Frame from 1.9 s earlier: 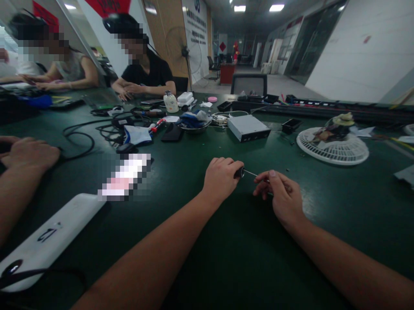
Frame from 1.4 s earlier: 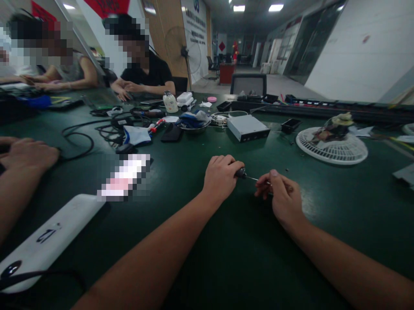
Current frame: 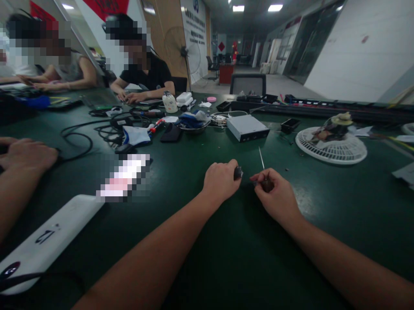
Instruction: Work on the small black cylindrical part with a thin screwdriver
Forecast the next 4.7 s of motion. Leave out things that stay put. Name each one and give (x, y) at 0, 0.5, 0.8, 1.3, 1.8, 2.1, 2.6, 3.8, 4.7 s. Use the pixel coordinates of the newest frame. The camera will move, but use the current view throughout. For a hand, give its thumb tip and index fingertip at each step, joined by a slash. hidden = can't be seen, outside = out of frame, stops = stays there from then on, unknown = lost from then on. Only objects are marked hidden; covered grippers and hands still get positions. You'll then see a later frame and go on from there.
small black cylindrical part: (237, 173) (242, 178) (243, 182) (244, 183) (245, 185) (239, 175) (232, 165) (236, 172) (232, 168)
thin screwdriver with amber handle: (265, 171) (267, 169) (268, 169) (268, 169) (267, 167) (270, 168) (260, 176) (260, 181) (275, 172)
tiny dark metal insert cap: (254, 180) (249, 178) (249, 181) hidden hidden hidden hidden (252, 190) (252, 190)
left hand: (238, 174)/(234, 172) (244, 181)/(241, 178) (247, 185)/(243, 182) (248, 186)/(244, 183) (247, 187)/(245, 184) (241, 174)/(238, 173) (236, 166)/(233, 162) (236, 168)/(238, 169) (232, 167)/(232, 165)
right hand: (256, 185)/(259, 183) (251, 183)/(263, 185) (251, 184)/(264, 186) (252, 184)/(265, 186) (251, 183)/(258, 179) (261, 174)/(262, 162) (257, 176)/(255, 174) (254, 180)/(253, 182) (268, 170)/(265, 170)

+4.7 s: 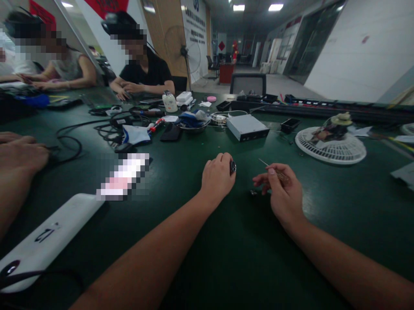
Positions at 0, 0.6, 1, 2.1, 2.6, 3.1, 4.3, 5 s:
small black cylindrical part: (232, 167) (232, 167) (232, 167) (243, 183) (244, 178) (239, 168) stops
thin screwdriver with amber handle: (274, 171) (258, 177) (258, 177) (271, 170) (275, 172) (270, 177) (273, 177) (270, 179)
tiny dark metal insert cap: (254, 192) (245, 188) (244, 191) (248, 183) hidden hidden hidden hidden
left hand: (232, 167)/(232, 164) (231, 167)/(231, 165) (231, 168)/(231, 166) (246, 185)/(243, 179) (247, 180)/(245, 176) (245, 170)/(239, 167) (247, 173)/(243, 169) (244, 171)/(242, 168)
right hand: (268, 169)/(265, 170) (249, 189)/(249, 183) (246, 192)/(249, 186) (248, 184)/(265, 178) (265, 170)/(264, 169) (280, 172)/(263, 175) (283, 170)/(266, 176) (276, 173)/(261, 177)

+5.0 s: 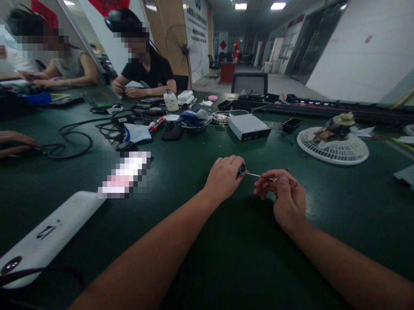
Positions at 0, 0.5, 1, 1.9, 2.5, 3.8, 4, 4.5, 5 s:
small black cylindrical part: (241, 170) (242, 175) (235, 169) (235, 171) (236, 172) (219, 178) (220, 173) (221, 177) (228, 182)
thin screwdriver with amber handle: (272, 179) (272, 179) (264, 175) (257, 179) (255, 178) (248, 174) (250, 170) (246, 172) (246, 171)
tiny dark metal insert cap: hidden hidden (246, 181) (246, 181) hidden hidden (243, 175) (242, 173) (237, 173)
left hand: (245, 171)/(243, 167) (243, 173)/(245, 171) (232, 169)/(239, 164) (235, 173)/(231, 170) (236, 173)/(230, 172) (225, 177)/(218, 178) (224, 174)/(217, 176) (226, 178)/(219, 178) (228, 181)/(224, 180)
right hand: (278, 173)/(262, 176) (278, 170)/(263, 178) (256, 177)/(253, 175) (251, 188)/(248, 185) (251, 190)/(249, 190) (244, 183)/(240, 182) (244, 181)/(241, 180) (244, 182)/(242, 183) (240, 182)/(242, 183)

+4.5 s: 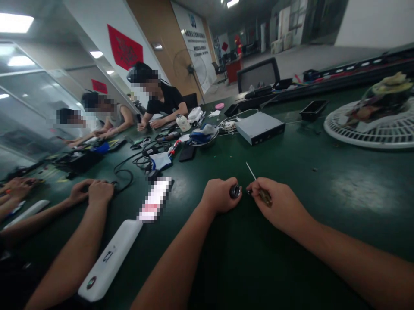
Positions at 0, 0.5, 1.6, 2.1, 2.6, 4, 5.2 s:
small black cylindrical part: (235, 191) (244, 196) (248, 206) (242, 192) stops
thin screwdriver with amber handle: (259, 185) (257, 185) (262, 187) (266, 183) (266, 187) (265, 192) (274, 189)
left hand: (241, 191)/(234, 192) (244, 194)/(240, 192) (249, 205)/(248, 201) (247, 192)/(241, 191) stops
right hand: (258, 196)/(255, 198) (252, 198)/(253, 200) (250, 202)/(255, 197) (257, 181)/(252, 179) (258, 182)/(253, 191) (256, 189)/(249, 195) (266, 179)/(262, 193)

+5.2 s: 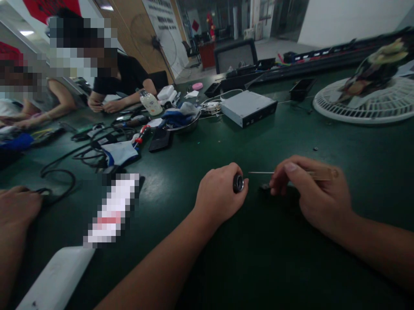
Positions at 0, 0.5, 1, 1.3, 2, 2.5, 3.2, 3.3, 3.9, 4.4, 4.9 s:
small black cylindrical part: (238, 183) (237, 183) (237, 183) (237, 183) (244, 189) (249, 191) (250, 193) (250, 194) (235, 182) stops
thin screwdriver with amber handle: (295, 174) (265, 176) (266, 177) (275, 173) (278, 175) (275, 171) (275, 173) (271, 173) (291, 175) (283, 189) (279, 190)
tiny dark metal insert cap: (264, 189) (257, 188) (251, 188) (254, 187) (253, 189) hidden hidden hidden hidden hidden hidden
left hand: (246, 181)/(240, 179) (244, 181)/(239, 181) (244, 181)/(239, 182) (245, 181)/(240, 179) (258, 193)/(249, 185) (258, 193)/(257, 185) (258, 198)/(255, 190) (258, 198)/(255, 190) (243, 179)/(237, 177) (246, 180)/(238, 180) (245, 182)/(239, 180)
right hand: (282, 162)/(274, 182) (266, 193)/(251, 186) (258, 192)/(254, 187) (255, 191)/(264, 185) (259, 193)/(269, 185) (257, 191)/(266, 182) (259, 190)/(265, 185) (257, 193)/(262, 187) (303, 157)/(265, 174) (270, 177)/(258, 199) (267, 178)/(261, 202)

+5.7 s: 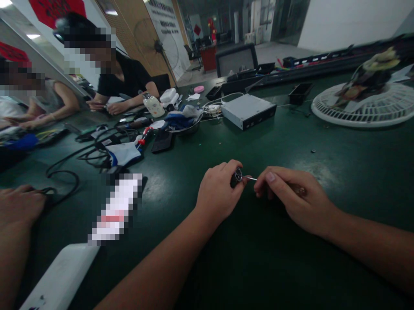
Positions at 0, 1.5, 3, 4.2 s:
small black cylindrical part: (237, 177) (236, 178) (240, 185) (249, 188)
thin screwdriver with amber handle: (276, 185) (280, 161) (277, 167) (278, 167)
tiny dark metal insert cap: hidden (236, 163) (255, 175) (257, 186)
left hand: (245, 177)/(242, 170) (243, 179)/(239, 176) (247, 180)/(243, 177) (262, 196)/(257, 183)
right hand: (265, 176)/(258, 192) (268, 168)/(262, 161) (258, 178)/(268, 178) (257, 185)/(270, 178)

